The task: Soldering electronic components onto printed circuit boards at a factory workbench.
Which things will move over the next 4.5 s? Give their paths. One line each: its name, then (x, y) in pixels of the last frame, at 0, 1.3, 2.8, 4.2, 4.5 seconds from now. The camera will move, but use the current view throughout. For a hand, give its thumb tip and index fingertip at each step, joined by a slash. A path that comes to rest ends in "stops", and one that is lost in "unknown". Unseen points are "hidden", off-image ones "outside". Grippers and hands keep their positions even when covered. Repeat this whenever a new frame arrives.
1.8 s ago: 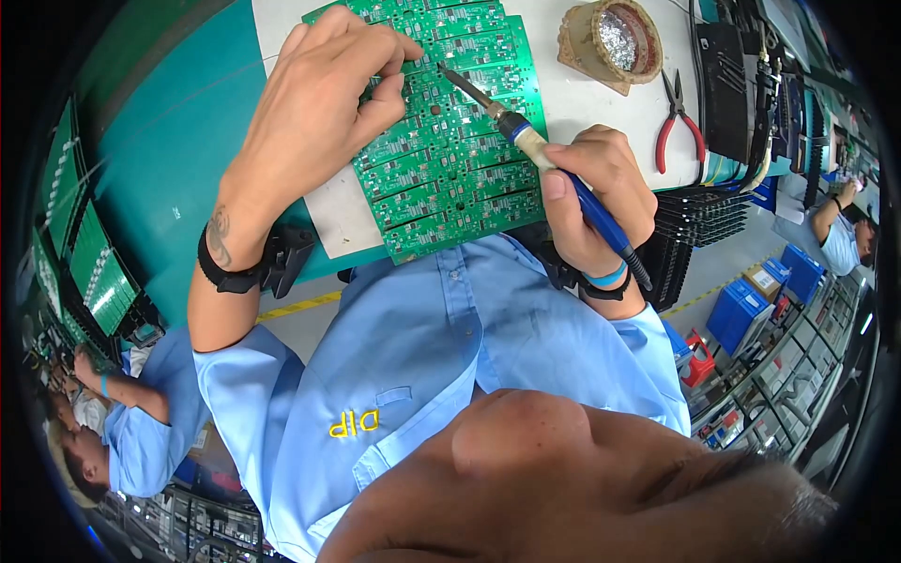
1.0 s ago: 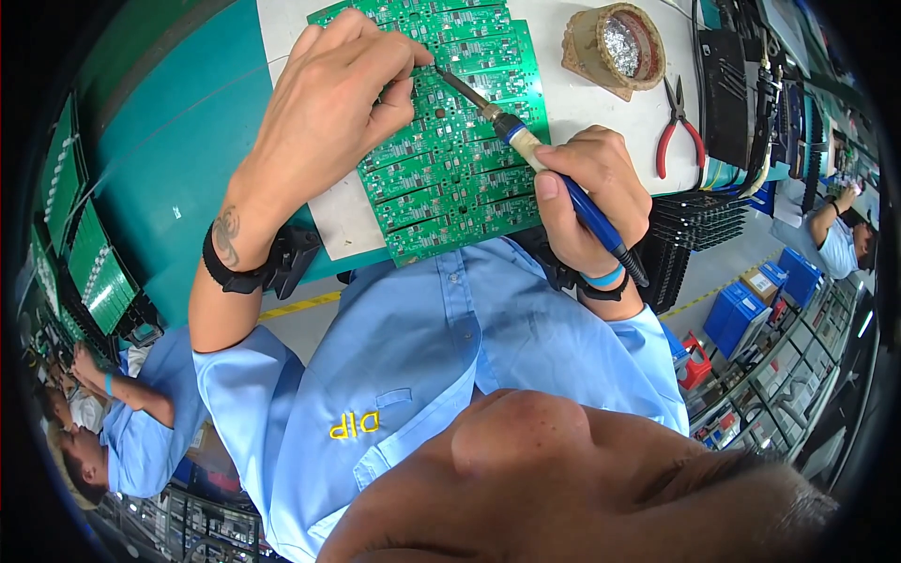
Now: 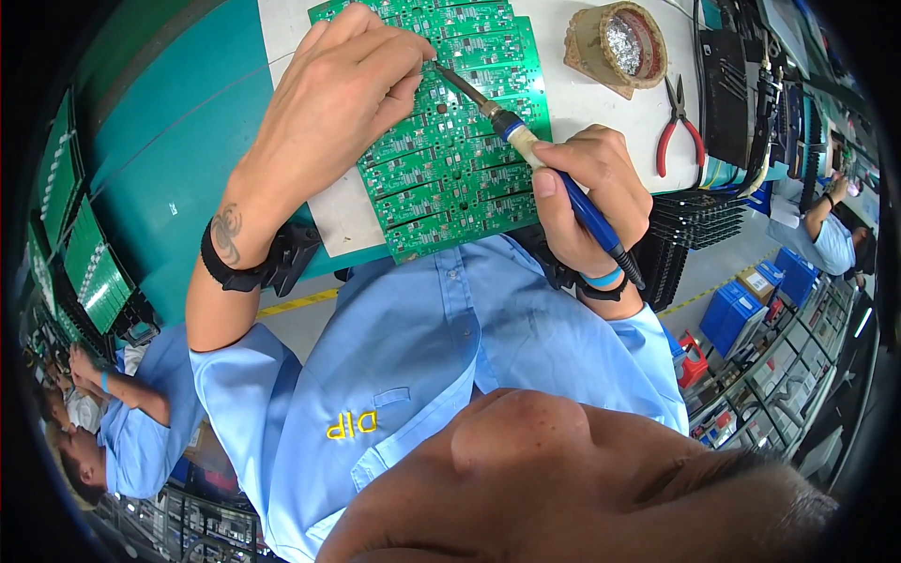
blue-handled soldering iron: (545, 163) (645, 149) (538, 146) stops
thin solder wire: (273, 59) (250, 45) (254, 45) (249, 53) (246, 54)
left hand: (411, 79)/(406, 76) (400, 55)/(400, 41) (394, 63)/(386, 61) (397, 63)/(397, 55) (397, 65)/(396, 57)
right hand: (535, 166)/(543, 148) (636, 170)/(652, 142) (539, 156)/(534, 124) (532, 157)/(528, 126) (541, 160)/(536, 127)

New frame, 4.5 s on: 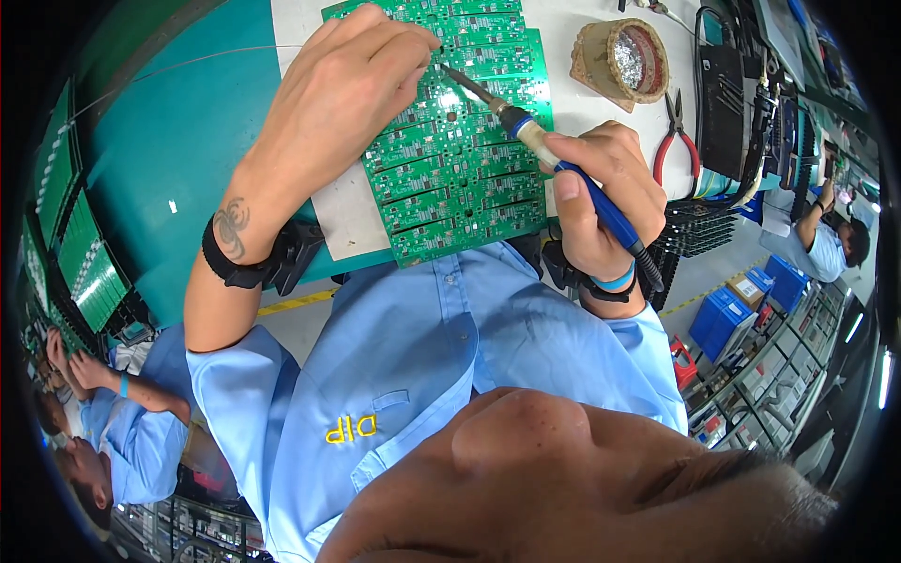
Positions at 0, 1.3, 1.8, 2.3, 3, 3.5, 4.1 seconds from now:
blue-handled soldering iron: (555, 163) (563, 134) (556, 134) (554, 137) (577, 160) (672, 184) (561, 117)
thin solder wire: (265, 48) (274, 27) (280, 25) (281, 26) (210, 34) hidden hidden
left hand: (417, 70)/(419, 62) (419, 41)/(421, 34) (425, 45)/(431, 33) (425, 46)/(435, 33) outside (399, 40)/(392, 20) (399, 30)/(404, 21)
right hand: (556, 171)/(555, 140) (564, 148)/(561, 108) (555, 149)/(553, 111) (552, 151)/(551, 113) (577, 171)/(579, 138) (663, 196)/(670, 156) (557, 125)/(556, 89)

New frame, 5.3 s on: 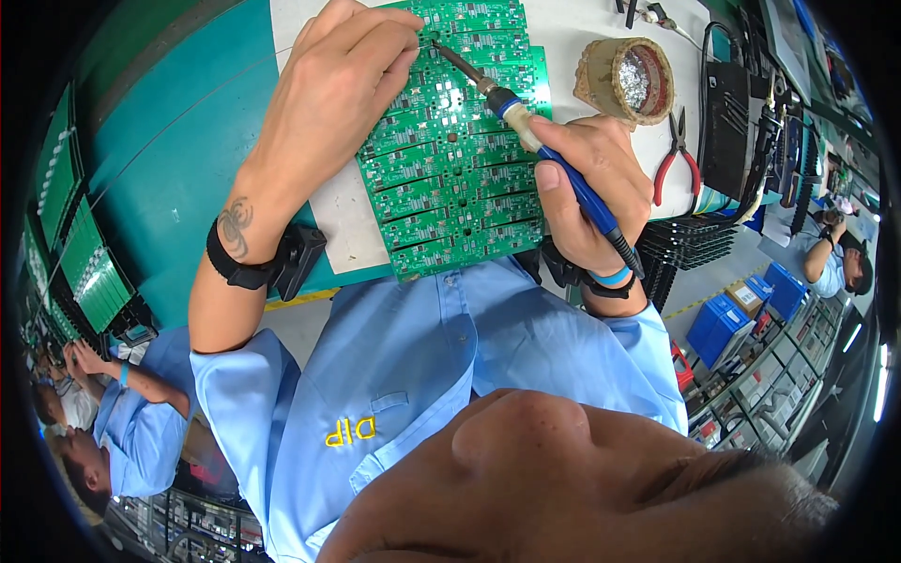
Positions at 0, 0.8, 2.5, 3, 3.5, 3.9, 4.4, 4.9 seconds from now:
blue-handled soldering iron: hidden (557, 161) (551, 144) (547, 146) (547, 146) (553, 153) (653, 185) (608, 148)
thin solder wire: (270, 51) (266, 54) (261, 47) (259, 50) (259, 50) (258, 50) (249, 47) (241, 45)

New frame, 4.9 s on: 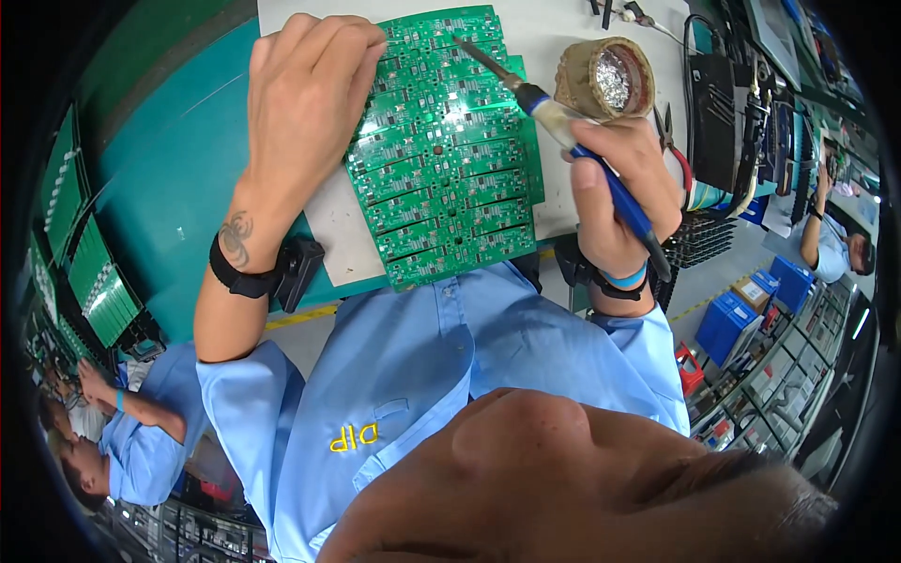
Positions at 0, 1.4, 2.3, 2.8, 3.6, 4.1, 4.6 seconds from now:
blue-handled soldering iron: (576, 149) (523, 133) (596, 171) (623, 176) (527, 113) (511, 107) (511, 107)
thin solder wire: (232, 77) (250, 65) hidden hidden hidden hidden (247, 54)
right hand: (582, 157)/(577, 128) (522, 147)/(521, 115) (581, 183)/(588, 157) (634, 201)/(629, 158) (534, 127)/(524, 93) (520, 123)/(509, 89) (518, 123)/(510, 87)

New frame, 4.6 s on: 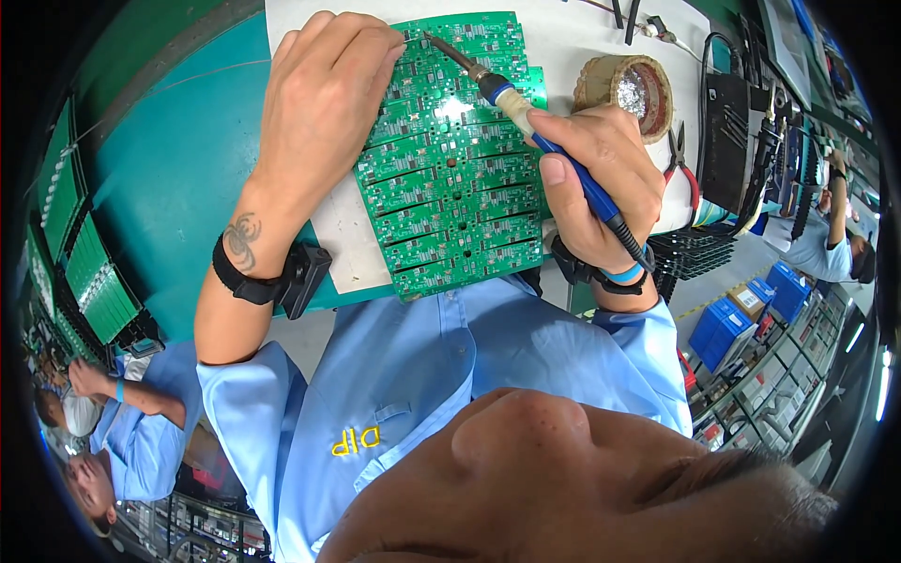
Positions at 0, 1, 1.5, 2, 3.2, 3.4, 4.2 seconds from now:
blue-handled soldering iron: (539, 137) (536, 142) (537, 140) (538, 138) (652, 226) (681, 273) (674, 336)
thin solder wire: (253, 58) (248, 64) (249, 62) hidden hidden hidden (87, 382)

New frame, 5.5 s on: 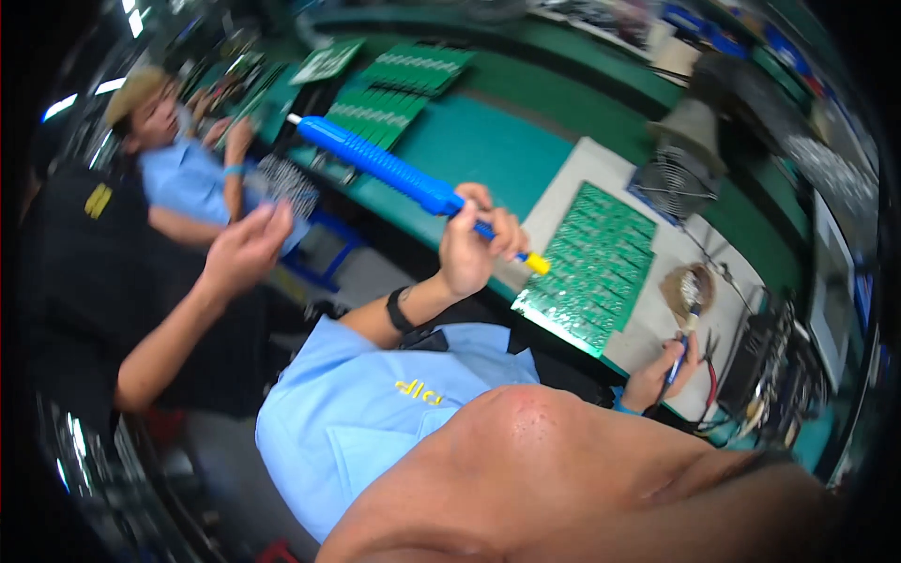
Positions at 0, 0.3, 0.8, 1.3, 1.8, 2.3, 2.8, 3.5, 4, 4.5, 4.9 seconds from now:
blue-handled soldering iron: (683, 343) (694, 337) (699, 342) (702, 349) (726, 307) (717, 304) (707, 254) (696, 249) stops
green populated circuit board panel: (591, 267) (591, 267) (591, 267) (591, 267) (591, 267) (591, 267) (587, 243) (591, 233) (591, 226) (571, 191) (546, 206)
blue and yellow desoldering pump: (411, 184) (457, 102) (489, 29) hidden hidden hidden hidden hidden hidden hidden hidden
left hand: (467, 206)/(488, 208) (513, 170)/(527, 157) (516, 82)/(538, 59) unknown
right hand: (678, 344)/(690, 334) (677, 342)/(689, 331) (682, 341)/(696, 328) (683, 341)/(695, 328) (695, 311)/(705, 301) (694, 318)/(713, 315) (703, 310)/(703, 284) (693, 301)/(683, 270) (614, 294)/(630, 273) (625, 262)/(640, 247) (593, 269)/(600, 259)

